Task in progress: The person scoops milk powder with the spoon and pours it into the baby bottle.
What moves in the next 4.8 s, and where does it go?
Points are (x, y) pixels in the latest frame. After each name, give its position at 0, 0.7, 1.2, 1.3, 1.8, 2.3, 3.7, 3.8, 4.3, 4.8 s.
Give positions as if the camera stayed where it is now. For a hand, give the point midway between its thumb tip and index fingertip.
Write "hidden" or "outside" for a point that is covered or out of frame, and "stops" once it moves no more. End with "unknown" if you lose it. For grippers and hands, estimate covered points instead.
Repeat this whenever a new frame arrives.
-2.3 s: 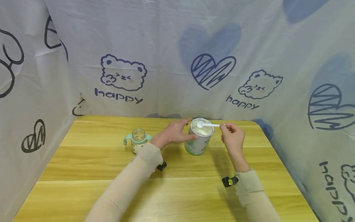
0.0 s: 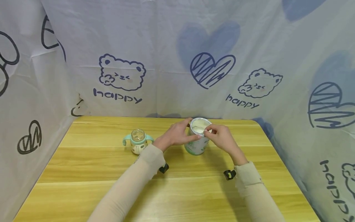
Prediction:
white plastic measuring spoon: (202, 131) (205, 130) (206, 127) (206, 127) (206, 126) (206, 125) (206, 126) (206, 126) (208, 124) (206, 120)
left hand: (195, 127) (195, 127) (195, 127) (195, 127) (196, 127) (195, 127) (195, 127) (195, 127) (194, 126) (187, 123)
right hand: (202, 131) (207, 129) (212, 125) (212, 124) (211, 123) (210, 124) (213, 124) (214, 123) (217, 123) (214, 120)

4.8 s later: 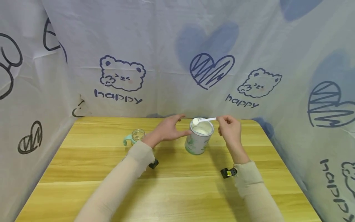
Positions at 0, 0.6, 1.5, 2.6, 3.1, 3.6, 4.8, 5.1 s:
white plastic measuring spoon: (205, 120) (191, 118) (171, 117) (153, 124) (148, 127) (147, 128) (145, 132) (144, 133)
left hand: (187, 123) (170, 120) (145, 125) (138, 135) stops
right hand: (214, 119) (201, 117) (180, 116) (162, 121) (157, 123) (154, 124) (150, 131) (150, 133)

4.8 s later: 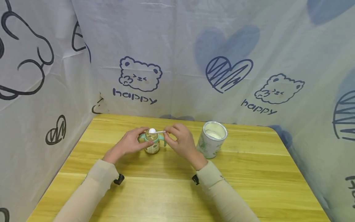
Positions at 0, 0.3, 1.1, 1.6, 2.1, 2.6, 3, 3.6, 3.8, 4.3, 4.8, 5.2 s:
white plastic measuring spoon: (159, 132) (158, 133) (156, 134) (158, 135) (163, 130) (169, 127) (178, 124) (192, 124) (196, 124) (205, 126) (210, 126) (217, 127)
left hand: (152, 134) (152, 134) (152, 134) (152, 134) (152, 134) (152, 134) (155, 130) (168, 125) (172, 125) (182, 125) (192, 126) (200, 128)
right hand: (164, 132) (163, 134) (164, 136) (165, 136) (173, 127) (180, 124) (188, 122) (202, 123) (207, 123) (215, 125) (221, 126) (227, 128)

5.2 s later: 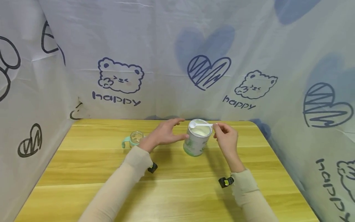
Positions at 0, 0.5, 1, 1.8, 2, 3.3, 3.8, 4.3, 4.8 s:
white plastic measuring spoon: (201, 125) (205, 126) (204, 129) (203, 130) (202, 130) (198, 132) (199, 132) (202, 131) (202, 130)
left hand: (185, 126) (190, 129) (191, 129) stops
right hand: (211, 124) (214, 125) (209, 127) (205, 130) (203, 130) (198, 133) (200, 133) (205, 131) (208, 128)

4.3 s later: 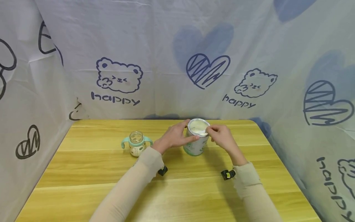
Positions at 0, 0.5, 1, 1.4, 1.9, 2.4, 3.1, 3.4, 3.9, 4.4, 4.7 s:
white plastic measuring spoon: (201, 131) (202, 129) (203, 126) (203, 126) (202, 126) (203, 126) (203, 125) (203, 124) (194, 122) (184, 121) (177, 122)
left hand: (193, 127) (193, 127) (193, 127) (193, 127) (193, 127) (193, 127) (193, 127) (191, 126) (182, 123) (169, 126) (161, 126)
right hand: (204, 130) (207, 127) (209, 124) (208, 125) (206, 125) (209, 124) (212, 123) (212, 122) (203, 120) (193, 119) (186, 120)

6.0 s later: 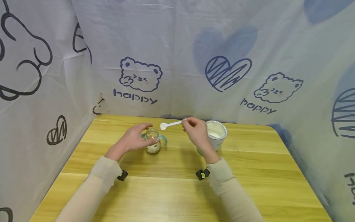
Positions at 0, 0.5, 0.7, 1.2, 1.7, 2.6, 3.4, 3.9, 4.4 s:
white plastic measuring spoon: (172, 124) (166, 125) (164, 126) (161, 127) (161, 127) (159, 130) stops
right hand: (181, 121) (175, 122) (173, 122) (169, 124) (168, 125) (165, 129) (166, 133) stops

